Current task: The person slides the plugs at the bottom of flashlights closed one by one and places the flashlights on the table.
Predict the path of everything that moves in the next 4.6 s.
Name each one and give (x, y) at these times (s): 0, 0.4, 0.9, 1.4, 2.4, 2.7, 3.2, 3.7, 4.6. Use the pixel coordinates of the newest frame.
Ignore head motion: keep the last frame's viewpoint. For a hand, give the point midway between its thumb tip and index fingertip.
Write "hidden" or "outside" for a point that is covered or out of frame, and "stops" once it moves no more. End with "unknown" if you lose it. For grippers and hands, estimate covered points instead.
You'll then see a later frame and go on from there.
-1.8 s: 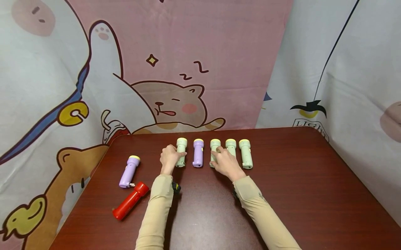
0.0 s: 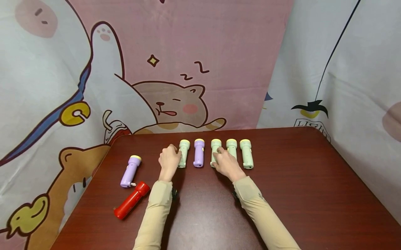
red flashlight: (132, 200) (132, 200) (132, 200) (134, 198) (138, 194) (144, 187) (155, 174) (170, 162) (184, 153)
left hand: (179, 151) (171, 160) (150, 177) (136, 194) (143, 192) (147, 185) (161, 169) (173, 158) (184, 148)
right hand: (215, 160) (215, 161) (215, 160) (215, 160) (215, 160) (215, 160) (215, 160) (214, 158) (201, 157)

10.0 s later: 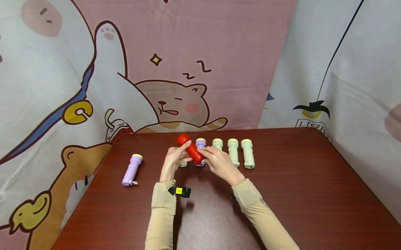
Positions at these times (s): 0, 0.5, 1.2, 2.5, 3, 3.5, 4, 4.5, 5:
red flashlight: (192, 149) (189, 149) (176, 152) stops
left hand: (192, 146) (189, 146) (176, 149) (173, 147) (173, 148) (164, 151) (138, 156) (133, 169) (133, 170)

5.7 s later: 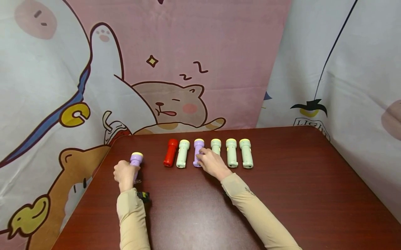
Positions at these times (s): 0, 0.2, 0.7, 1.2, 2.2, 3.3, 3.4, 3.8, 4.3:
purple flashlight: (135, 167) (139, 164) (151, 156) (163, 150) (181, 144) (183, 145) stops
left hand: (134, 168) (139, 164) (151, 154) (163, 149) (182, 143) (186, 144) stops
right hand: (199, 161) (199, 158) (199, 153) (194, 152) (189, 154) (193, 153) stops

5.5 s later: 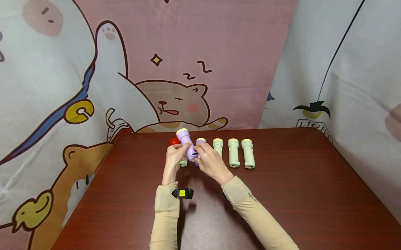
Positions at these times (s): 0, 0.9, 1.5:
purple flashlight: (187, 144) (177, 142) (161, 147)
left hand: (190, 145) (178, 141) (162, 146)
right hand: (195, 154) (206, 152) (225, 152)

